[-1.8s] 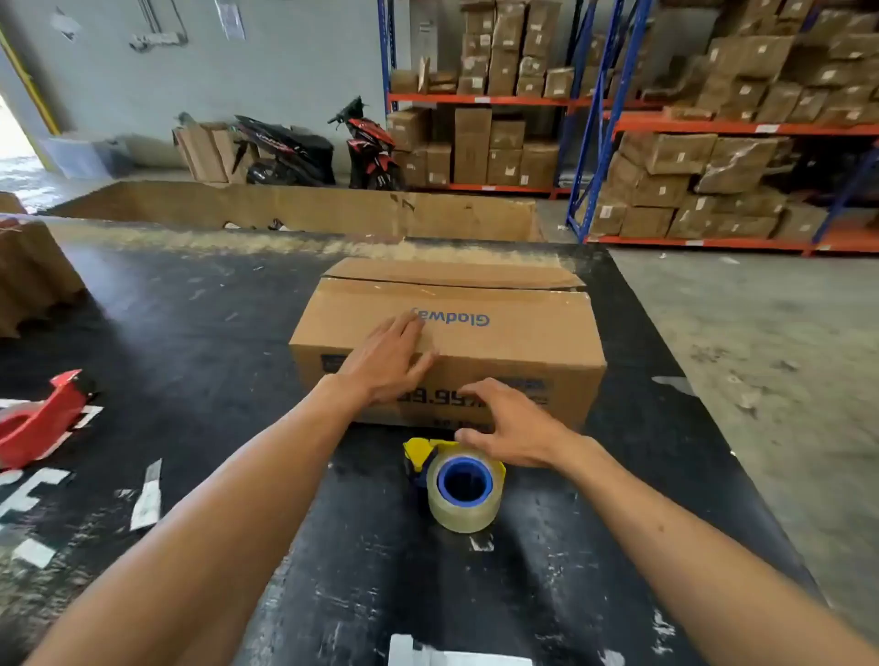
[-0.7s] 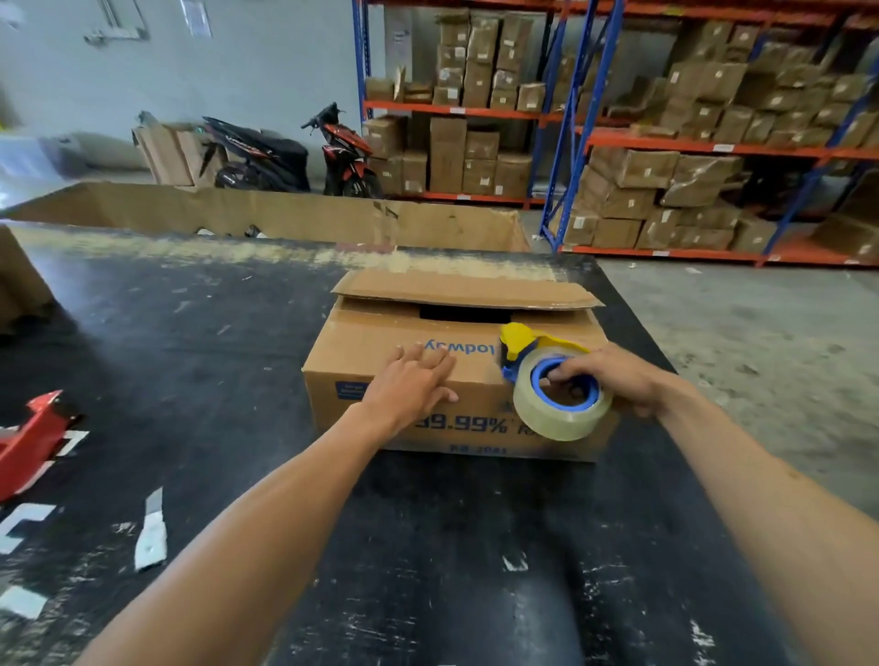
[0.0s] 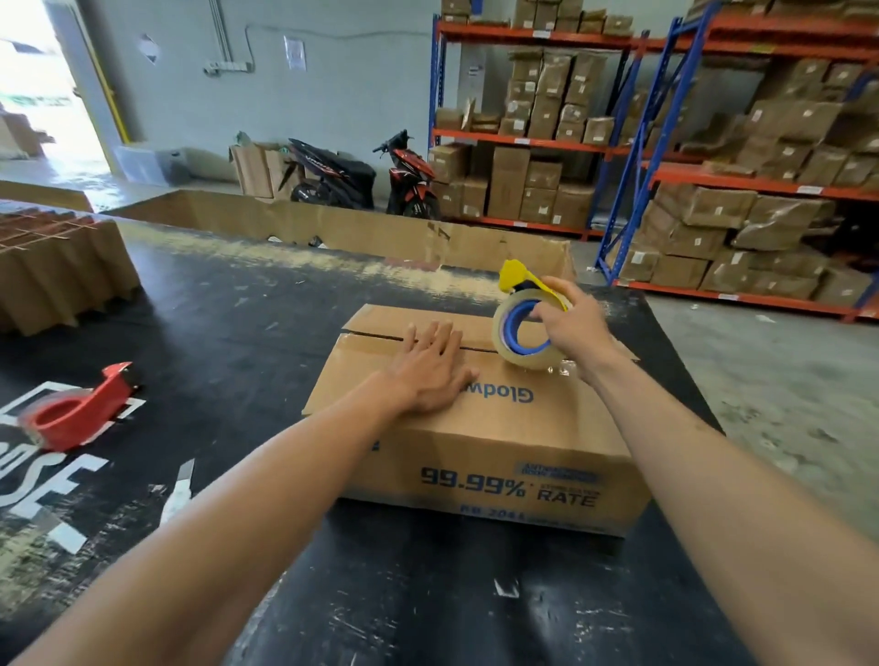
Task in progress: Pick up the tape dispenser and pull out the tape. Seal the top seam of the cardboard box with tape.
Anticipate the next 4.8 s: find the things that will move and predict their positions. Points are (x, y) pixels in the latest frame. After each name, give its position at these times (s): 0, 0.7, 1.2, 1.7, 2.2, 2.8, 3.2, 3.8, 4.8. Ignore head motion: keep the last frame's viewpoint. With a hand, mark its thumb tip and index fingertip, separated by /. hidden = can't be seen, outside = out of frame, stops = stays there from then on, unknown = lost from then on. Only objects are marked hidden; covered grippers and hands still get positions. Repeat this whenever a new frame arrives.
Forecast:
yellow and blue tape dispenser: (530, 317) (499, 284) (499, 282) (475, 301) (441, 324) (441, 327) (439, 328) (459, 332) (508, 341)
left hand: (475, 368)/(458, 328) (409, 235)/(451, 273) (455, 273)/(457, 272) (362, 296)/(370, 290) (345, 323)/(341, 323) (339, 337)/(324, 359) (376, 347)/(358, 329) (369, 342)/(361, 329) (445, 364)/(440, 339)
right hand: (536, 310)/(536, 278) (509, 303)/(507, 256) (511, 304)/(507, 251) (469, 310)/(464, 267) (428, 323)/(413, 300) (425, 325)/(411, 302) (421, 322)/(409, 303) (439, 323)/(426, 311) (477, 333)/(468, 325)

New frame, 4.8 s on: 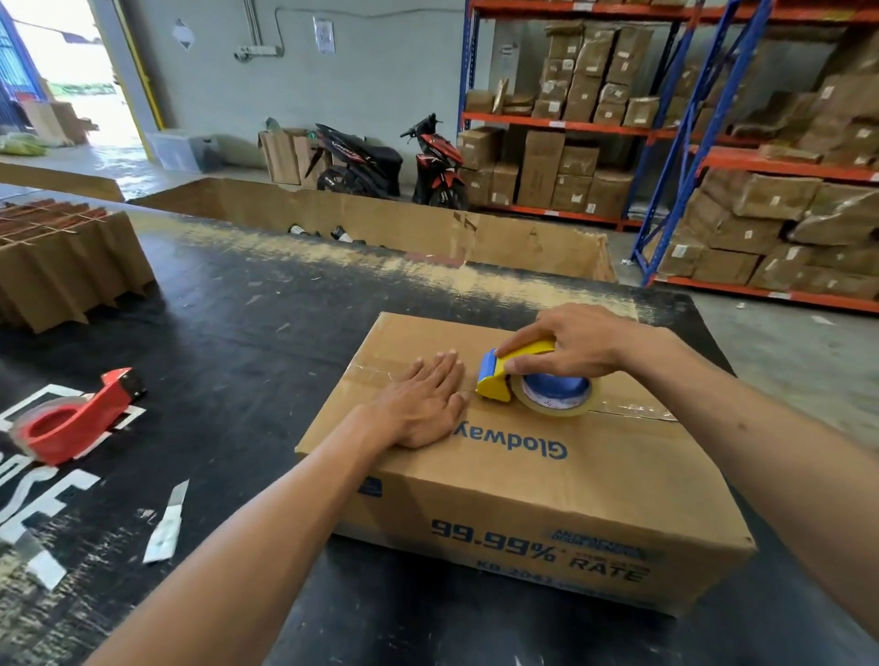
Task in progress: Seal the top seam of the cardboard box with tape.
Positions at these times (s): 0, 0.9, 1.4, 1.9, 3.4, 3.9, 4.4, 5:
yellow and blue tape dispenser: (543, 376) (633, 385) (630, 387) (708, 402) (800, 445) (779, 464) (796, 482) (730, 481)
Glodway cardboard box: (515, 456) (515, 456) (515, 456) (515, 456) (515, 456) (515, 456) (496, 419) (477, 415)
left hand: (465, 391)/(460, 358) (509, 384)/(500, 349) (532, 399)/(524, 363) (529, 399)/(524, 360) (731, 472)/(661, 388) (698, 476)/(646, 389) (675, 481)/(650, 393) (668, 470)/(656, 399)
right hand: (504, 361)/(492, 346) (617, 382)/(584, 351) (595, 375)/(578, 353) (679, 394)/(654, 361) (773, 433)/(742, 398) (763, 447)/(731, 407) (778, 472)/(749, 432) (696, 495)/(673, 453)

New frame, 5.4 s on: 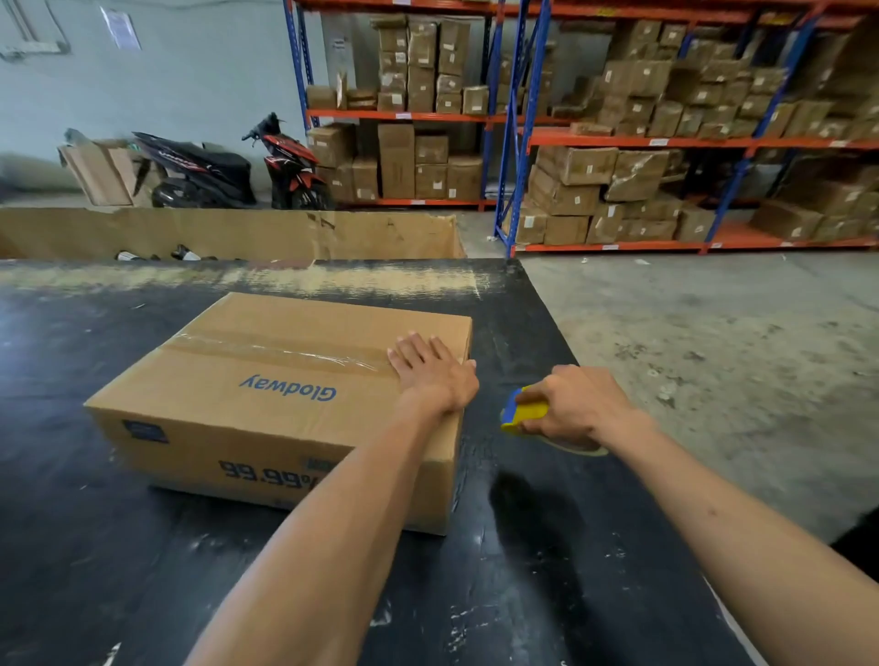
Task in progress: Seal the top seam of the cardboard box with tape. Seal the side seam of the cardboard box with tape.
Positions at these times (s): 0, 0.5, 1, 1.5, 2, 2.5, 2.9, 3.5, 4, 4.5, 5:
yellow and blue tape dispenser: (547, 416) (530, 421) (496, 509) (451, 539) (439, 460) (370, 442) (367, 426) (395, 427) (382, 429) (377, 430) (383, 424)
Glodway cardboard box: (299, 404) (362, 391) (385, 391) stops
left hand: (469, 358)/(430, 336) (433, 413)/(441, 369) (426, 440)/(440, 393) (428, 451)/(445, 399) (321, 366)/(363, 401) (287, 391)/(315, 401) (309, 411)/(321, 385) (261, 437)/(258, 412) (262, 439)/(251, 407) (316, 442)/(327, 387) (324, 449)/(332, 400)
right hand: (513, 420)/(512, 390) (504, 395)/(502, 373) (469, 494)/(454, 465) (411, 538)/(408, 489) (422, 470)/(430, 405) (353, 477)/(359, 405) (354, 454)/(353, 385) (374, 457)/(362, 405) (358, 463)/(344, 410) (349, 463)/(339, 410) (351, 458)/(342, 408)

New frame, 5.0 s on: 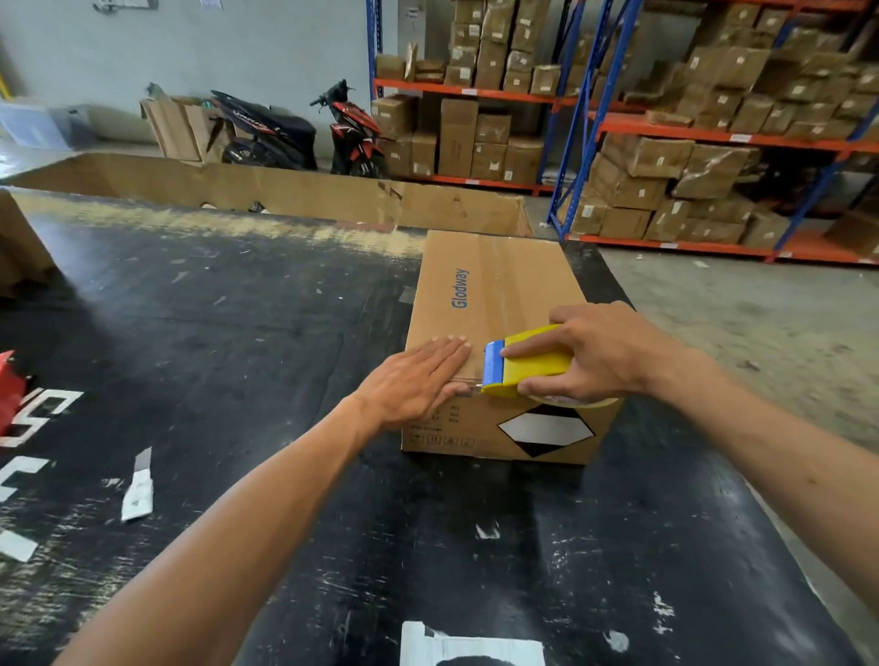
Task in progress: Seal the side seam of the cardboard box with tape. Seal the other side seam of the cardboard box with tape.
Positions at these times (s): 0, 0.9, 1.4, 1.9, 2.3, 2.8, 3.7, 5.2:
yellow and blue tape dispenser: (540, 361) (609, 377) (651, 377) (690, 381) (688, 383) (733, 394) (686, 415) (651, 357)
left hand: (466, 381)/(462, 344) (535, 393)/(536, 336) (533, 394)/(538, 340) (575, 387)/(576, 331) (593, 394)/(588, 352) (596, 393)/(590, 352) (623, 387)/(589, 361) (540, 371)/(496, 313)
right hand: (515, 384)/(495, 346) (592, 402)/(564, 363) (652, 407)/(610, 364) (693, 408)/(653, 371) (690, 409)/(654, 372) (736, 426)/(701, 388) (687, 448)/(666, 417) (623, 344)/(620, 312)

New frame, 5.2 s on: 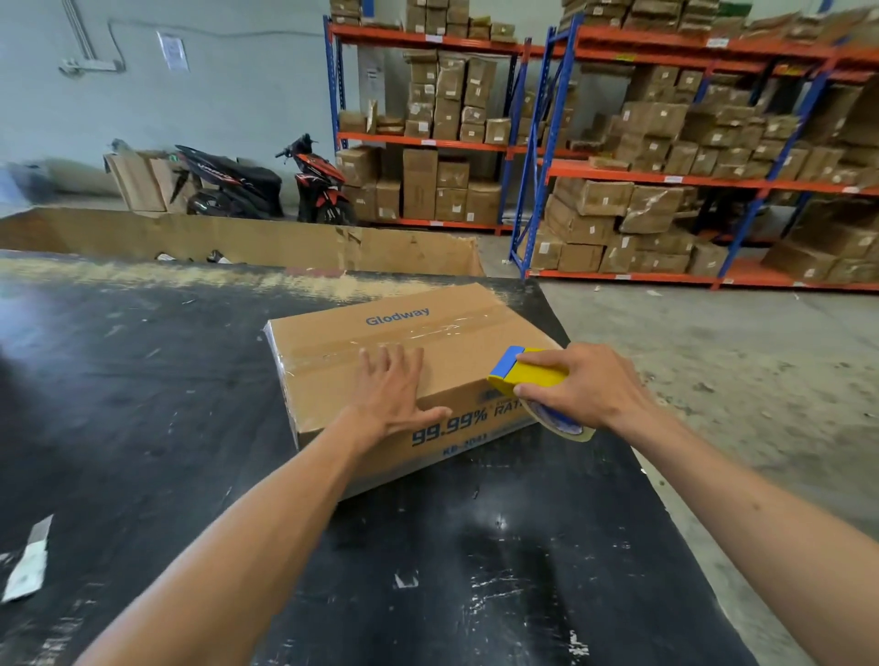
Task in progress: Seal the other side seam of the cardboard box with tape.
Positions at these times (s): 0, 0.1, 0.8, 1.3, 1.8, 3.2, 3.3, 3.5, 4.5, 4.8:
yellow and blue tape dispenser: (544, 390) (542, 391) (556, 374) (579, 371) (554, 386) (510, 400) (514, 403) (521, 408) (491, 405) (479, 396)
Glodway cardboard box: (412, 378) (412, 376) (368, 390) (366, 381) (426, 373) (432, 388) stops
left hand: (451, 408)/(413, 354) (462, 400)/(437, 348) (398, 411)/(392, 361) (522, 405)/(473, 364) (445, 414)/(447, 374) (432, 425)/(442, 387) (431, 423)/(441, 387) (431, 419)/(445, 387) (425, 363)/(430, 371) (421, 379)/(419, 362)
right hand: (516, 379)/(517, 348) (517, 381)/(516, 351) (535, 351)/(541, 325) (563, 343)/(569, 323) (533, 362)/(536, 341) (482, 378)/(486, 354) (486, 380)/(489, 356) (494, 385)/(496, 361) (483, 433)/(482, 376) (472, 425)/(469, 367)

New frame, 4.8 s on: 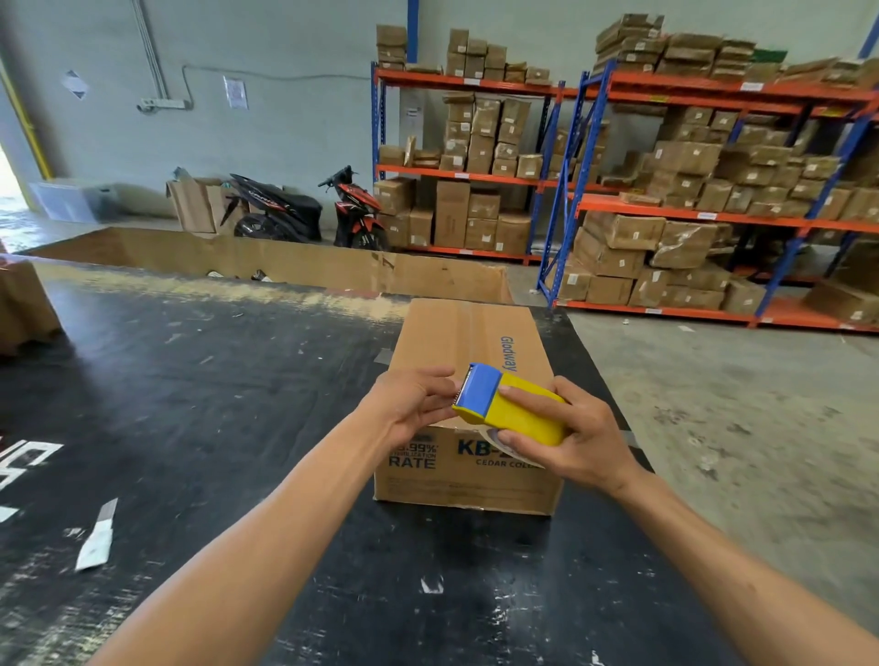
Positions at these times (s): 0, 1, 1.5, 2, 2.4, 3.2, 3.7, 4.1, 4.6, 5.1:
yellow and blue tape dispenser: (512, 409) (486, 422) (478, 420) (481, 419) (481, 417) (539, 423) (546, 419) (605, 431) (609, 432) (628, 435)
left hand: (458, 392)/(456, 376) (382, 413)/(373, 391) (380, 411)/(346, 383) (420, 423)/(428, 390) (423, 425)/(415, 402) (462, 428)/(463, 384) (475, 434)/(482, 389) (478, 433)/(484, 389) (542, 441)/(546, 400) (536, 444)/(549, 400)
right hand: (504, 435)/(504, 382) (471, 435)/(448, 400) (459, 432)/(441, 398) (460, 431)/(441, 397) (463, 432)/(443, 398) (536, 440)/(498, 411) (547, 441)/(511, 410) (612, 459)/(575, 426) (620, 461)/(582, 425) (651, 477)/(608, 426)

